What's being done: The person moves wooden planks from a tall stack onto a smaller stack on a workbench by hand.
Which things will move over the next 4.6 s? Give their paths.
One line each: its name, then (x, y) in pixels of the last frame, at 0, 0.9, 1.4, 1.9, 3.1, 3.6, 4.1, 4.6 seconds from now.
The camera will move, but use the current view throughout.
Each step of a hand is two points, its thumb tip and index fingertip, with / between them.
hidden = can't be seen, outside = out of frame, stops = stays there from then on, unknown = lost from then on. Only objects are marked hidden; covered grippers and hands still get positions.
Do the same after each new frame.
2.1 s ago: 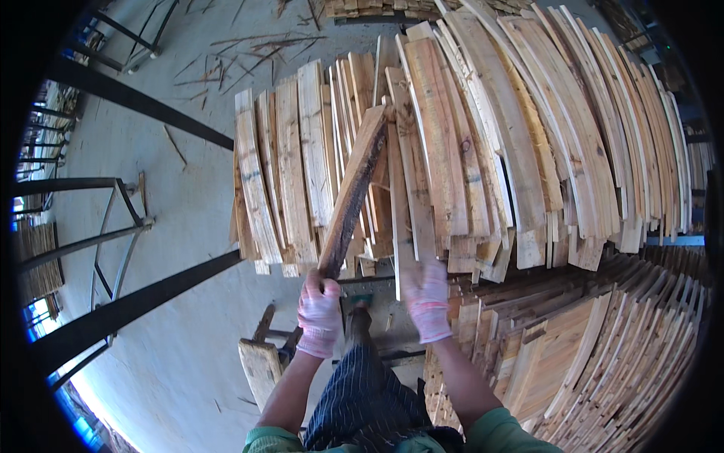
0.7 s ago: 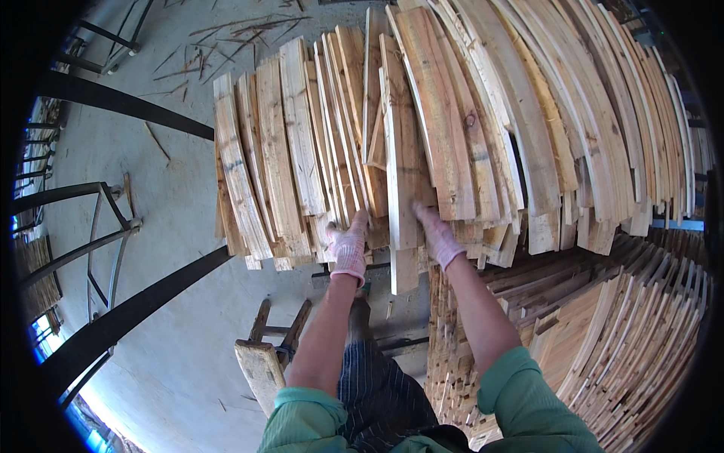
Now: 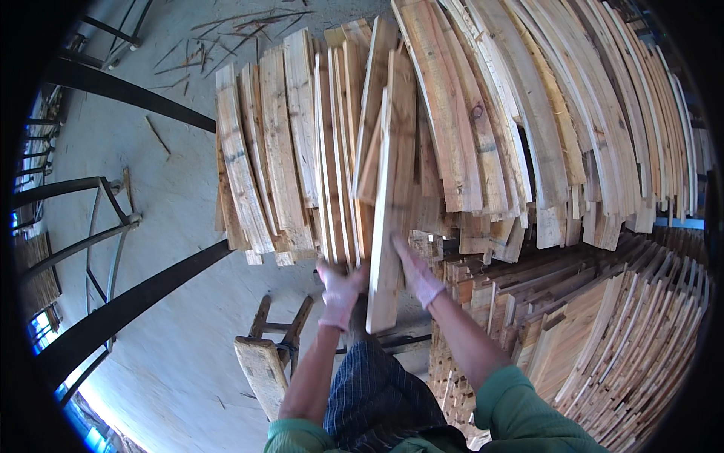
bundle of wooden planks: (360, 176) (374, 284) (393, 327) (520, 376) (549, 332) (541, 319) (542, 329) (556, 358)
left hand: (364, 268)/(325, 258) (362, 340)/(348, 319) (376, 358)/(378, 348) (461, 423)/(453, 374) (534, 356)/(566, 316) (534, 346)/(559, 304) (531, 357)/(554, 317) (554, 377)/(583, 342)
right hand: (392, 237)/(382, 235) (436, 298)/(413, 285) (428, 301)/(403, 294) (536, 400)/(530, 379) (532, 419)/(534, 411) (513, 419)/(523, 418) (519, 400)/(527, 394) (558, 387)/(564, 377)

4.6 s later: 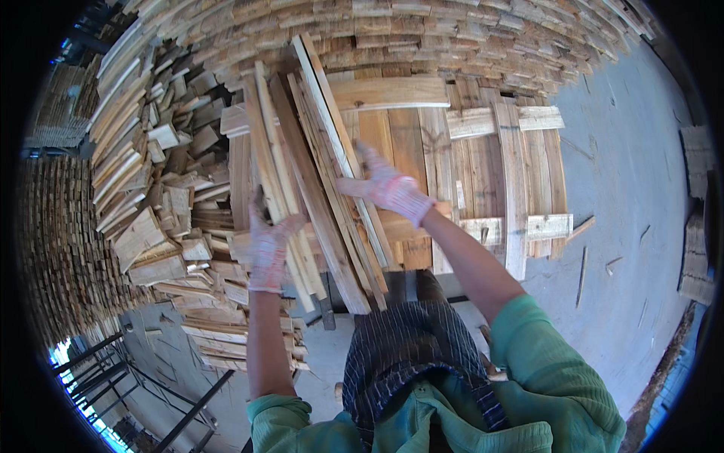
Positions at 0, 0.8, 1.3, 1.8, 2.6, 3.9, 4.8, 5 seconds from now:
bundle of wooden planks: (317, 181) (321, 196) (363, 182) (363, 182) (363, 182) hidden hidden hidden
left hand: (300, 221)/(258, 187) (305, 262)/(259, 222) (512, 214)/(486, 184) (521, 223)/(506, 189) (319, 213)/(293, 197) (390, 187)/(357, 165) (301, 221)/(268, 212) (262, 315)/(250, 313)
right hand: (345, 178)/(364, 139) (456, 186)/(472, 168) (517, 166)/(526, 159) (498, 180)/(496, 170) (473, 164)/(482, 141) (528, 186)/(543, 157) (494, 305)/(498, 294) (437, 296)/(440, 283)

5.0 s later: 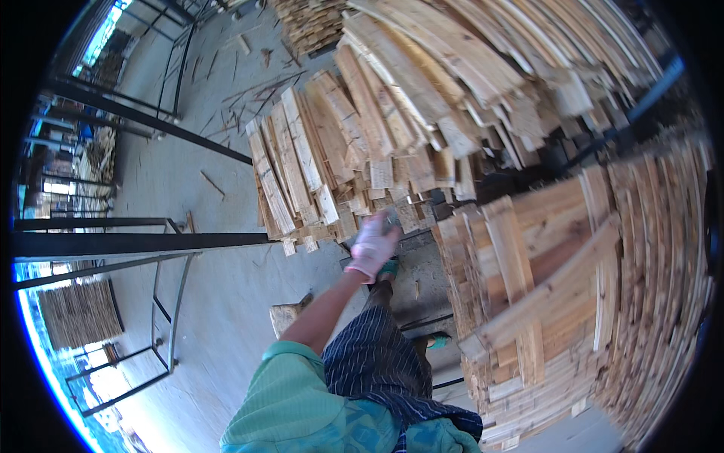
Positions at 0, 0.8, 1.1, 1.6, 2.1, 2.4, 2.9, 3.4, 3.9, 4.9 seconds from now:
small bundle of wooden planks: (308, 153) (307, 139) (290, 160) (302, 195) (344, 201) (331, 191) (296, 213) (386, 231) (570, 369) (572, 313)
left hand: (403, 233)/(395, 213) (330, 188)/(321, 176) (308, 202)/(296, 177) (375, 285)/(356, 257) (336, 214)/(312, 192) (319, 215)/(293, 193) (312, 247)/(317, 248) (369, 281)/(360, 254) (541, 348)/(547, 315) (531, 332)/(539, 292)
right hand: (464, 393)/(471, 389) (449, 358)/(453, 357) (437, 355)/(439, 353) (344, 252)/(365, 217) (401, 309)/(428, 270) (386, 296)/(414, 258) (326, 238)/(342, 224) (375, 302)/(409, 258) (541, 368)/(554, 361) (542, 335)/(569, 334)

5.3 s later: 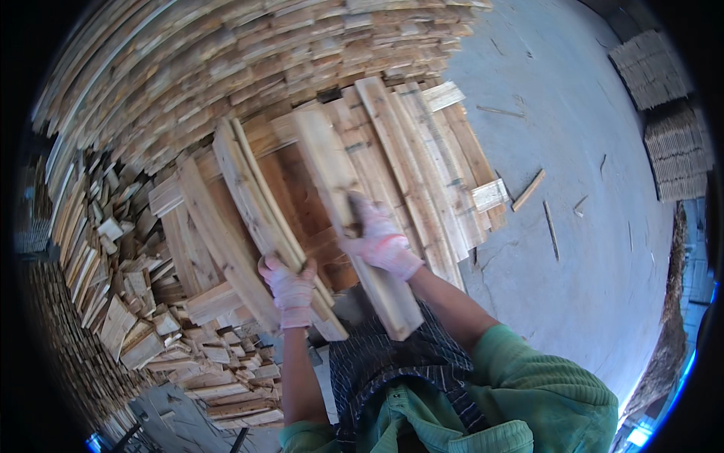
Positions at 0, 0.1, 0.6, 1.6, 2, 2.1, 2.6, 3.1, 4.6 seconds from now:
small bundle of wooden planks: (271, 221) (277, 221) (246, 250) (194, 271) hidden hidden hidden hidden hidden
wide pale wooden plank: (353, 215) (406, 199) (463, 155) (462, 156) (462, 156) (462, 156) (462, 156) hidden hidden
left hand: (300, 262)/(263, 251) (309, 259)/(270, 247) (292, 278)/(254, 268) (225, 293)/(197, 281) (259, 277)/(219, 267) (257, 277)/(221, 265) (316, 255)/(279, 239) (292, 220)/(265, 225) (189, 279)/(169, 273)
right hand: (345, 238)/(355, 192) (403, 218)/(412, 177) (453, 154)/(458, 137) (274, 235)/(275, 194) (278, 258)/(280, 209) (278, 255)/(281, 210) (415, 223)/(418, 176) (471, 153)/(471, 136) (333, 224)/(303, 187)

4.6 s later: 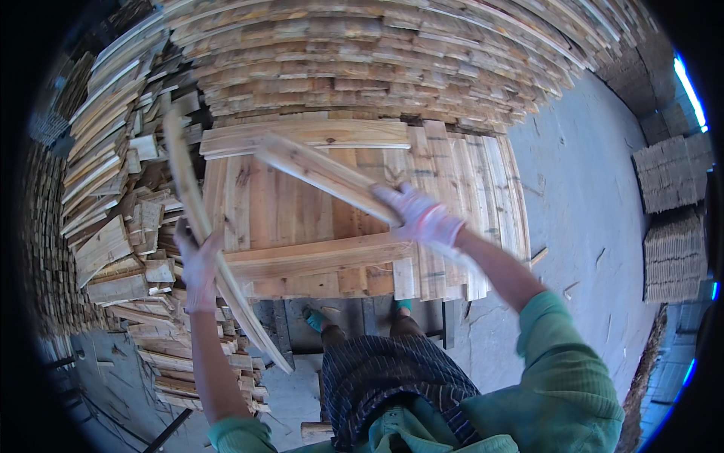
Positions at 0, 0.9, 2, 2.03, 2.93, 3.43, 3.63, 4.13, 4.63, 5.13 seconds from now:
white-edged wooden planks: (356, 190) (450, 165) (448, 156) stops
yellowish wooden planks: (215, 249) (448, 296) (461, 295) (458, 294) (460, 269) (439, 257) (486, 250) stops
left hand: (222, 233)/(194, 219) (435, 303)/(433, 298) (455, 303)/(452, 287) (458, 304)/(454, 286) (376, 278)/(384, 273) (398, 257)/(398, 250) (368, 325)/(364, 318) (252, 406)/(253, 409) (216, 408)/(229, 418) (219, 406)/(231, 414)
right hand: (394, 228)/(377, 187) (427, 178)/(413, 152) (470, 271)/(441, 243) (482, 302)/(451, 273) (465, 285)/(448, 274) (471, 266)/(459, 250) (464, 273)/(452, 256) (290, 403)/(282, 391) (222, 402)/(210, 377) (228, 397)/(209, 373)

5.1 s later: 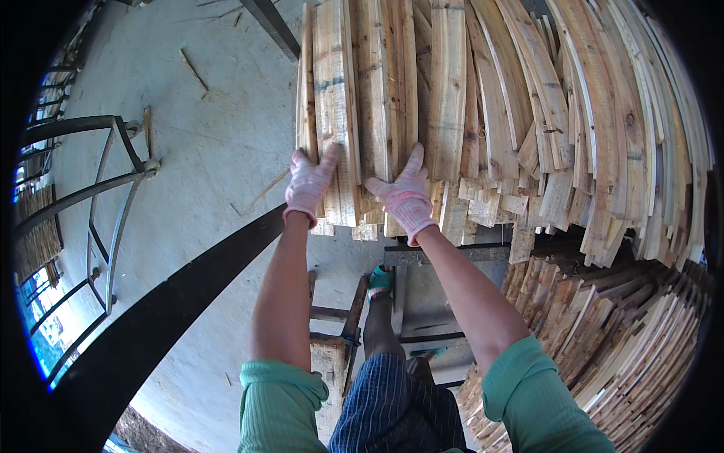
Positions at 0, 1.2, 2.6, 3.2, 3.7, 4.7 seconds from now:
large bundle of wooden planks: (356, 108) (407, 280) (578, 451) (560, 430) (585, 448) (576, 437)
left hand: (337, 146)/(297, 152) (390, 333)/(384, 309) (574, 448)/(579, 414) (567, 443)/(577, 416) (628, 339)/(653, 306) (636, 343)/(648, 339)
right hand: (372, 184)/(425, 148) (455, 339)/(452, 311) outside (541, 435)/(543, 424) outside/(566, 448) (573, 424)/(576, 431)

